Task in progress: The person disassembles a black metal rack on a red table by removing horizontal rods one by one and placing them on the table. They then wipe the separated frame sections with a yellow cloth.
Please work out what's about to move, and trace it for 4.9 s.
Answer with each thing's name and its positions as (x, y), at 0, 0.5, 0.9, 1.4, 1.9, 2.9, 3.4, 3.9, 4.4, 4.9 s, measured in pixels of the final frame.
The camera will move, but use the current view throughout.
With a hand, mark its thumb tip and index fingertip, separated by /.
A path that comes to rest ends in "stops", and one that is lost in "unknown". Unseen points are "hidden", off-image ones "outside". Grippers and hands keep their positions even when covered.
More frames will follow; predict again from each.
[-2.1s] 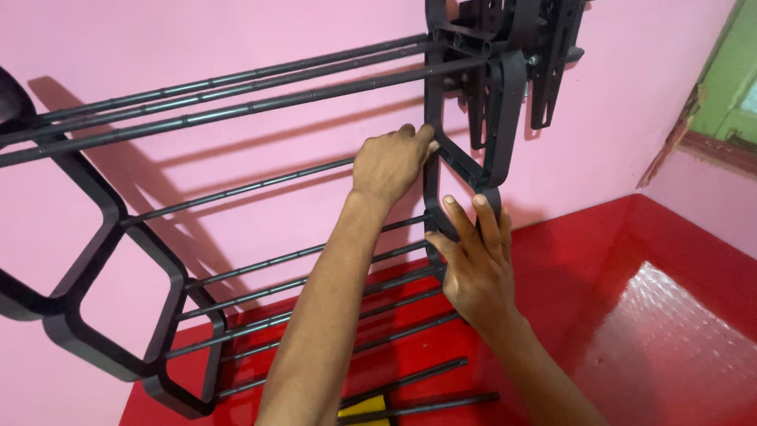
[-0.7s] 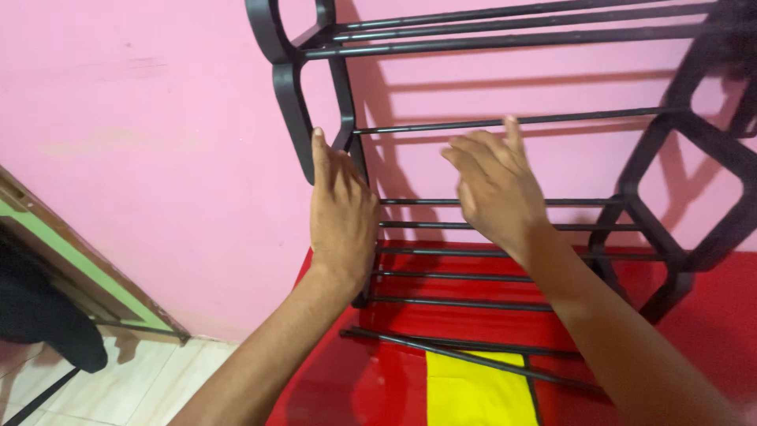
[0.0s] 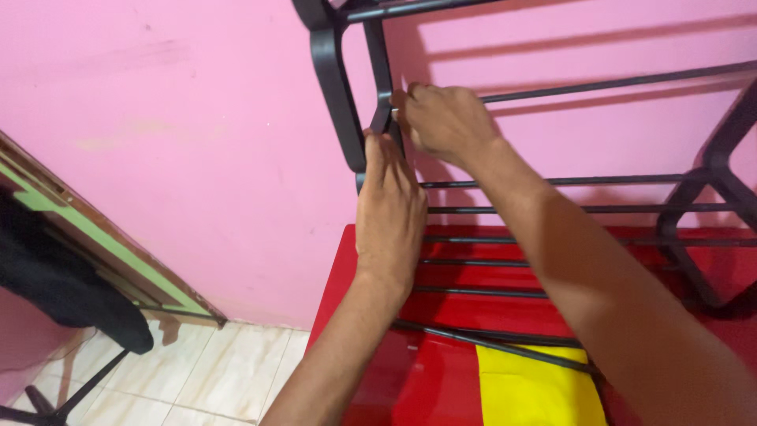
black metal rod: (574, 88) (600, 94) (608, 144) (590, 316) (575, 340) (585, 336) stops
black metal rod: outside outside outside outside outside outside outside outside (653, 36) (570, 269)
black rack side frame: (369, 142) (378, 139) (373, 137) (376, 136) (377, 133) (367, 130) (367, 122) (382, 125) (382, 125) (387, 134)
left hand: (397, 188)/(382, 152) (396, 193)/(383, 159) (396, 194)/(373, 170) (392, 184)/(380, 168) (397, 179)/(383, 159) outside (333, 26)/outside (318, 21)/outside (323, 28)/outside (346, 45)/(330, 5)
right hand: (405, 116)/(410, 104) (427, 148)/(433, 131) (452, 239)/(432, 229) (408, 318)/(408, 303) (427, 312)/(432, 304) (401, 13)/outside (356, 12)/outside (340, 19)/outside (404, 60)/(381, 15) (417, 336)/(394, 323)

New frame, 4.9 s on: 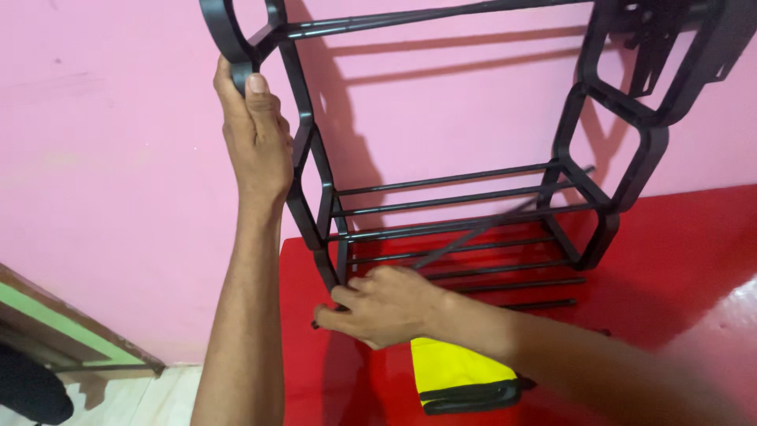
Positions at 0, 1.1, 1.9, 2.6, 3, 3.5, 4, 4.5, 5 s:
black metal rod: (461, 241) (452, 304) hidden hidden hidden hidden hidden hidden hidden
black metal rod: (455, 12) (455, 12) outside (460, 2) (482, 19) (485, 40) (484, 31) (444, 62) (436, 51)
black metal rod: (444, 9) (444, 9) (444, 9) (444, 9) (444, 9) (444, 9) (444, 9) outside outside
black rack side frame: (298, 148) (290, 156) (292, 148) (288, 146) (294, 146) (292, 143) (301, 131) (295, 140) (295, 133)
right hand: (350, 321)/(328, 312) (348, 249)/(357, 251) (308, 43)/(294, 14) (280, 41)/(277, 12) (310, 77)/(300, 44) (464, 63)/(457, 38) (552, 12)/outside (498, 16)/outside (473, 14)/outside

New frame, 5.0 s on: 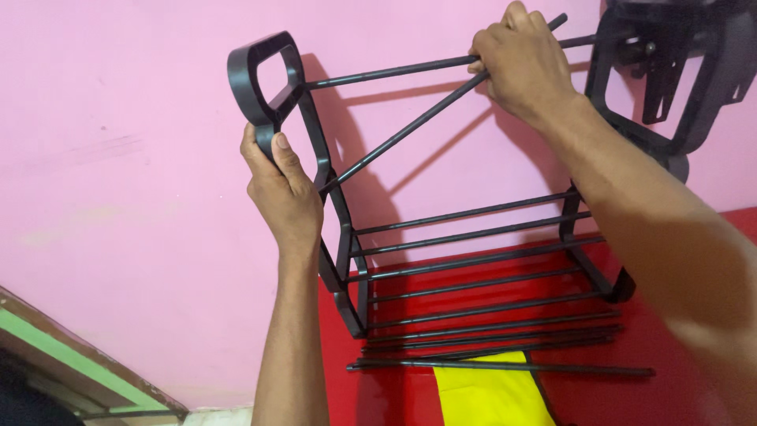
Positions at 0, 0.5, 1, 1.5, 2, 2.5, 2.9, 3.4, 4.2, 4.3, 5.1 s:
black metal rod: (444, 104) (438, 119) (393, 160) (386, 190) (481, 232) (505, 339) (487, 354) hidden hidden hidden hidden
black metal rod: (450, 63) (452, 80) (471, 116) (473, 174) (553, 256) (561, 337) (515, 348) hidden hidden hidden hidden
left hand: (278, 139)/(259, 123) (274, 140)/(255, 122) (274, 139)/(252, 123) (269, 140)/(250, 123) (280, 148)/(259, 128) (319, 247)/(285, 216) (335, 306)/(313, 285) (347, 305)/(328, 286) (348, 305)/(330, 281) stops
right hand: (474, 75)/(484, 60) (484, 83)/(494, 72) (451, 128)/(459, 112) (458, 173)/(459, 156) (545, 259)/(553, 258) (565, 349)/(546, 326) (534, 350)/(516, 337) (437, 316)/(431, 303) (356, 290)/(357, 280) (356, 290)/(357, 279) (359, 285)/(356, 271)

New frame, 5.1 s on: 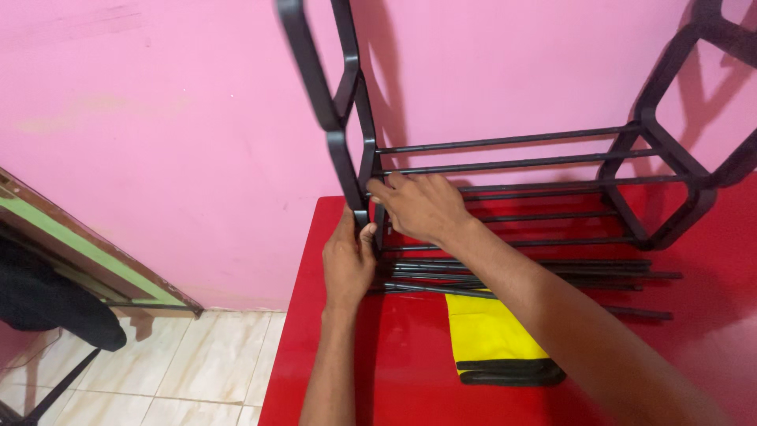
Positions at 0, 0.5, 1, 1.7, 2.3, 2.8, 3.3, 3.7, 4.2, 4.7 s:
black metal rod: (523, 187) (524, 184) (525, 185) (492, 194) (545, 262) (535, 273) stops
right hand: (381, 201)/(378, 185) (429, 196)/(428, 170) (524, 193)/(551, 180) (493, 205)/(502, 194) (551, 267)/(550, 263) (501, 235)/(503, 227) (442, 175)/(438, 164) (450, 167)/(443, 169) (434, 174)/(453, 171) (403, 183)/(400, 165)

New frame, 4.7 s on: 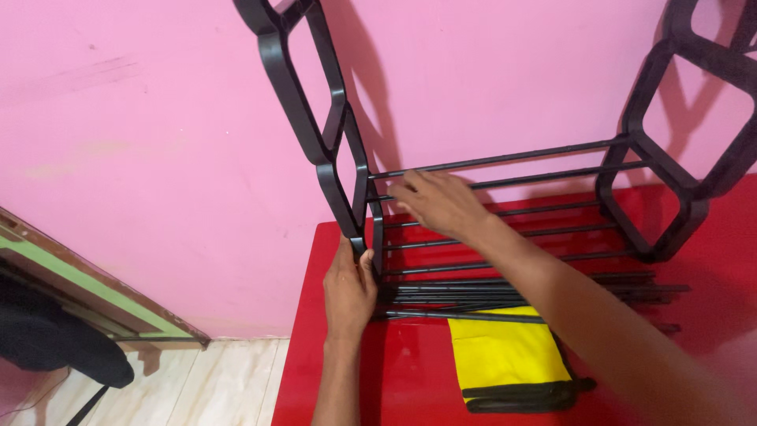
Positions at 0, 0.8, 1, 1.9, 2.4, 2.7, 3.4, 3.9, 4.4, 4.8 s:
black metal rod: (497, 160) (497, 160) (497, 160) (497, 160) (497, 160) (497, 160) (497, 160) (497, 160) (505, 152) (508, 147)
left hand: (368, 249)/(348, 224) (369, 251)/(349, 226) (369, 250)/(348, 225) (372, 227)/(356, 208) (366, 222)/(356, 202) stops
right hand: (399, 206)/(395, 189) (403, 202)/(409, 191) (402, 203)/(408, 197) (384, 211)/(380, 200) (375, 210)/(379, 196) (386, 205)/(380, 187) (428, 203)/(420, 186) (503, 153)/(495, 144) (512, 163)/(513, 155) (511, 159)/(516, 153)

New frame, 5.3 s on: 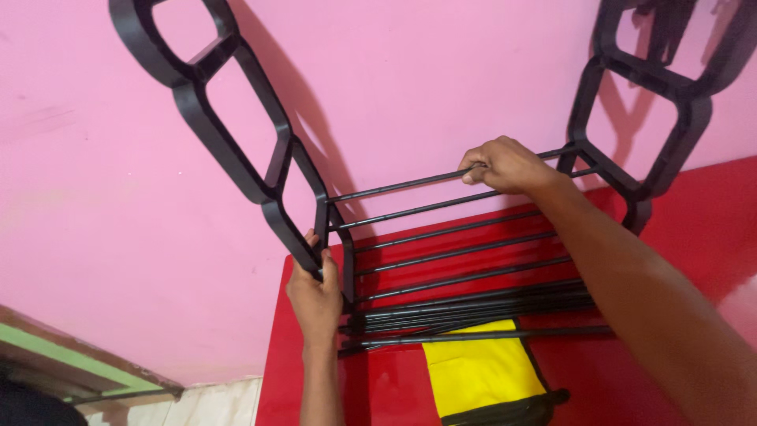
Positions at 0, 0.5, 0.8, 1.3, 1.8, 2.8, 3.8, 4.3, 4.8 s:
black metal rod: (450, 176) (449, 175) (449, 173) (454, 177) (454, 171) (422, 182) (450, 203) (455, 207) (457, 206)
right hand: (464, 180)/(462, 173) (458, 177)/(459, 176) (456, 181)/(456, 175) (450, 174)/(457, 182) (438, 184)/(445, 179) (401, 187)/(416, 182) (436, 221)/(443, 205) (429, 225)/(442, 217) (419, 220)/(436, 213)

